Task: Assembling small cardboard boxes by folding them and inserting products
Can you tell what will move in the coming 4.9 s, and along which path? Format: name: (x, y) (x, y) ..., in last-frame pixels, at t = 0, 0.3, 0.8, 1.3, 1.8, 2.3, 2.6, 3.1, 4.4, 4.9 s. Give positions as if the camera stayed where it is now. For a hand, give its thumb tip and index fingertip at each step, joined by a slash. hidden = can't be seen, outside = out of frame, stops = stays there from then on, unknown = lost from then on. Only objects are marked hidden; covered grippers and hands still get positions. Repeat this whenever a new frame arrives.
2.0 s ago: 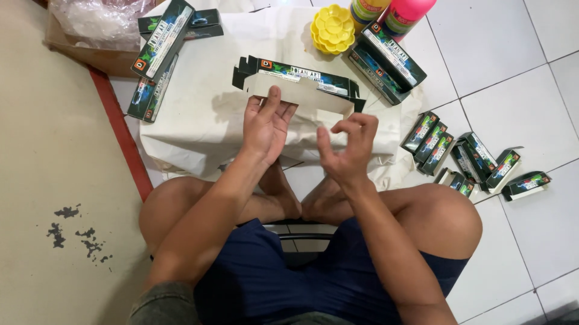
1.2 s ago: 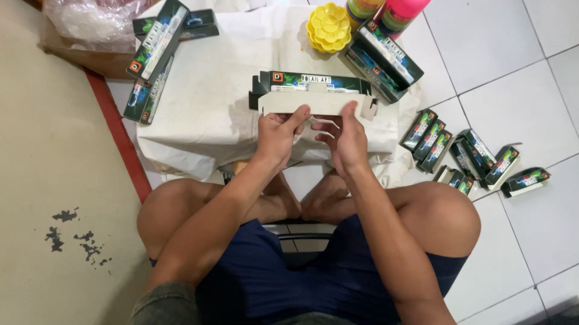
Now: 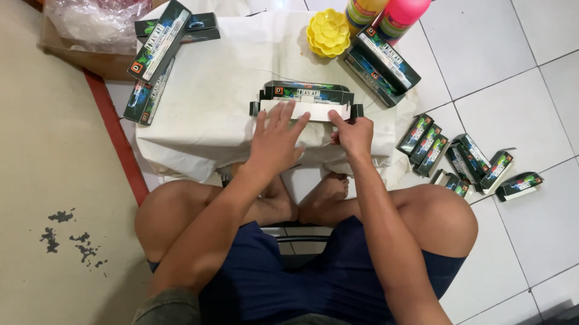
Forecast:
left hand: (303, 149)/(309, 115) (295, 161)/(298, 127) (305, 160)/(303, 125) (304, 160)/(304, 126) (305, 161)/(305, 126) (301, 143)/(304, 124) (302, 140)/(303, 126) (304, 137)/(306, 126) (301, 144)/(308, 126) (305, 136)/(307, 125)
right hand: (330, 110)/(335, 127) (337, 109)/(353, 112) (308, 151)/(311, 128) (309, 151)/(310, 127) (310, 152)/(312, 127) (304, 145)/(315, 125) (307, 142)/(316, 127) (313, 144)/(316, 125) (307, 146)/(315, 125) (314, 149)/(317, 125)

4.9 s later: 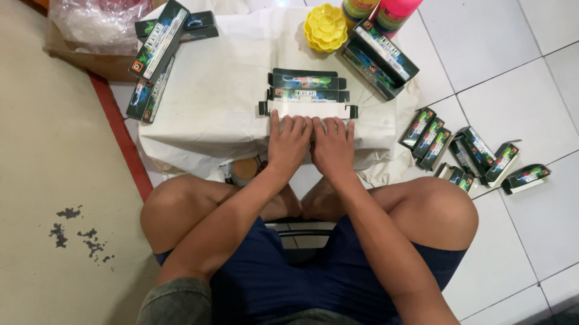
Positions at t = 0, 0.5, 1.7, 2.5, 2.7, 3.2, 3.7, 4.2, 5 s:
left hand: (304, 131)/(305, 120) (304, 142)/(301, 119) (303, 124)/(305, 92) (301, 126)/(305, 106) (302, 126)/(306, 106) (303, 128)/(307, 107) (300, 120)/(307, 107) (301, 117)/(304, 108) (300, 121)/(307, 100)
right hand: (313, 143)/(315, 119) (313, 141)/(316, 118) (309, 146)/(314, 121) (306, 147)/(314, 121) (307, 147)/(315, 121) (308, 144)/(314, 122) (310, 143)/(315, 122) (310, 141)/(315, 122) (323, 123)/(326, 102)

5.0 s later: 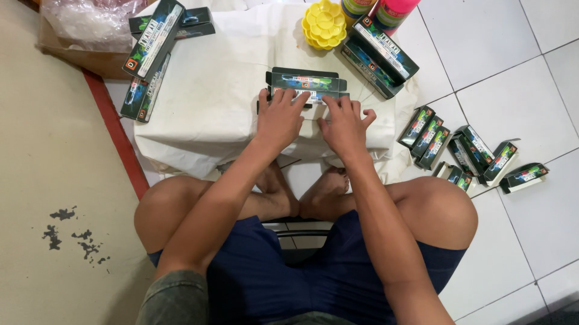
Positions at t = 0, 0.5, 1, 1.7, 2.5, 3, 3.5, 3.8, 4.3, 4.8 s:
left hand: (299, 119)/(305, 98) (287, 117)/(286, 107) (278, 103)/(272, 82) (264, 100)/(268, 98) (265, 105)/(270, 98) (294, 128)/(300, 108) (300, 122)/(303, 104) (300, 123)/(307, 102) (301, 118)/(307, 103) (299, 116)/(304, 108)
right hand: (322, 121)/(324, 100) (344, 125)/(337, 115) (333, 110)/(346, 92) (343, 109)/(341, 105) (349, 112)/(338, 110) (322, 134)/(318, 109) (314, 133)/(310, 108) (309, 130)/(311, 105) (313, 123)/(314, 102) (321, 118)/(317, 103)

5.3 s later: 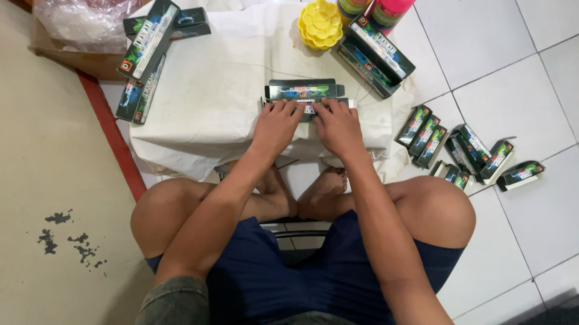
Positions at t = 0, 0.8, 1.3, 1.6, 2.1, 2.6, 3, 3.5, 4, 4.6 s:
unfolded dark green printed carton with white inside: (305, 100) (305, 101) (305, 101) (305, 100) (304, 97) (303, 103) (304, 105) (306, 105) (307, 105) (300, 87)
left hand: (296, 115)/(302, 109) (297, 113)/(300, 111) (296, 112)/(300, 110) (294, 111)/(302, 107) (294, 105)/(302, 105) (298, 102)/(289, 90) (290, 102)/(280, 83) (303, 124)/(307, 111) (310, 130)/(309, 109) (318, 134)/(295, 106)
right hand: (318, 119)/(313, 105) (319, 118)/(314, 108) (320, 119)/(314, 106) (320, 118)/(315, 105) (322, 114)/(317, 97) (324, 109)/(319, 95) (321, 108)/(324, 92) (314, 126)/(313, 112) (321, 114)/(326, 93) (315, 112)/(317, 103)

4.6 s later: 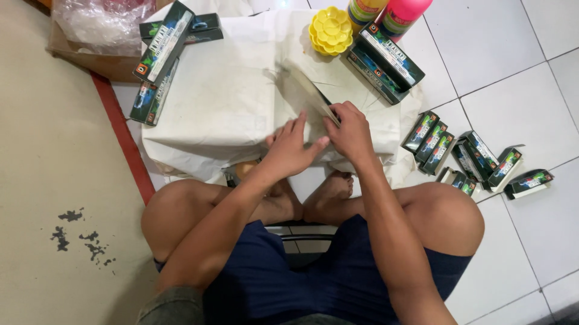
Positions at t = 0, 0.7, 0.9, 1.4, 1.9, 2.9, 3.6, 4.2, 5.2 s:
unfolded dark green printed carton with white inside: (310, 95) (325, 123) (321, 117) (327, 121) (339, 125) (329, 130) (338, 142) (328, 137) (322, 118)
left hand: (328, 141)/(305, 113) (309, 126)/(316, 129) (307, 126)/(313, 119) (307, 134)/(318, 123) (331, 169)/(324, 156) (324, 151)/(310, 153) (337, 161)/(326, 166) (326, 129)/(329, 115) (324, 121)/(323, 117)
right hand: (324, 119)/(327, 111) (336, 125)/(353, 102) (331, 123)/(343, 111) (323, 128)/(336, 115) (360, 108)/(353, 128) (334, 121)/(335, 142) (368, 107)/(354, 128) (332, 91)/(323, 95) (314, 130)/(331, 106)

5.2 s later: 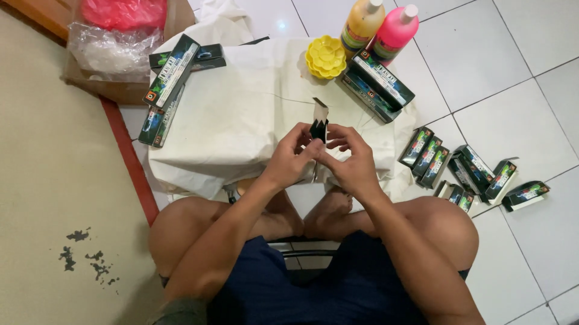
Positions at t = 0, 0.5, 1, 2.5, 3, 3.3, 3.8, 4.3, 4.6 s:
unfolded dark green printed carton with white inside: (318, 137) (320, 151) (322, 152) (316, 157) (319, 151) (317, 147) (315, 148) (316, 175) (342, 173)
left hand: (320, 140)/(319, 136) (292, 123)/(290, 118) (317, 139)/(305, 119) (305, 134)/(311, 120) (308, 141)/(318, 128) (306, 141)/(315, 131) (313, 146)/(314, 136) (275, 122)/(293, 112) (323, 188)/(323, 127)
right hand: (311, 149)/(327, 126) (333, 133)/(337, 124) (333, 133)/(341, 135) (328, 140)/(331, 135) (324, 142)/(329, 141) (326, 142)/(326, 144) (325, 143)/(332, 136) (343, 132)/(356, 122) (348, 133)/(356, 135)

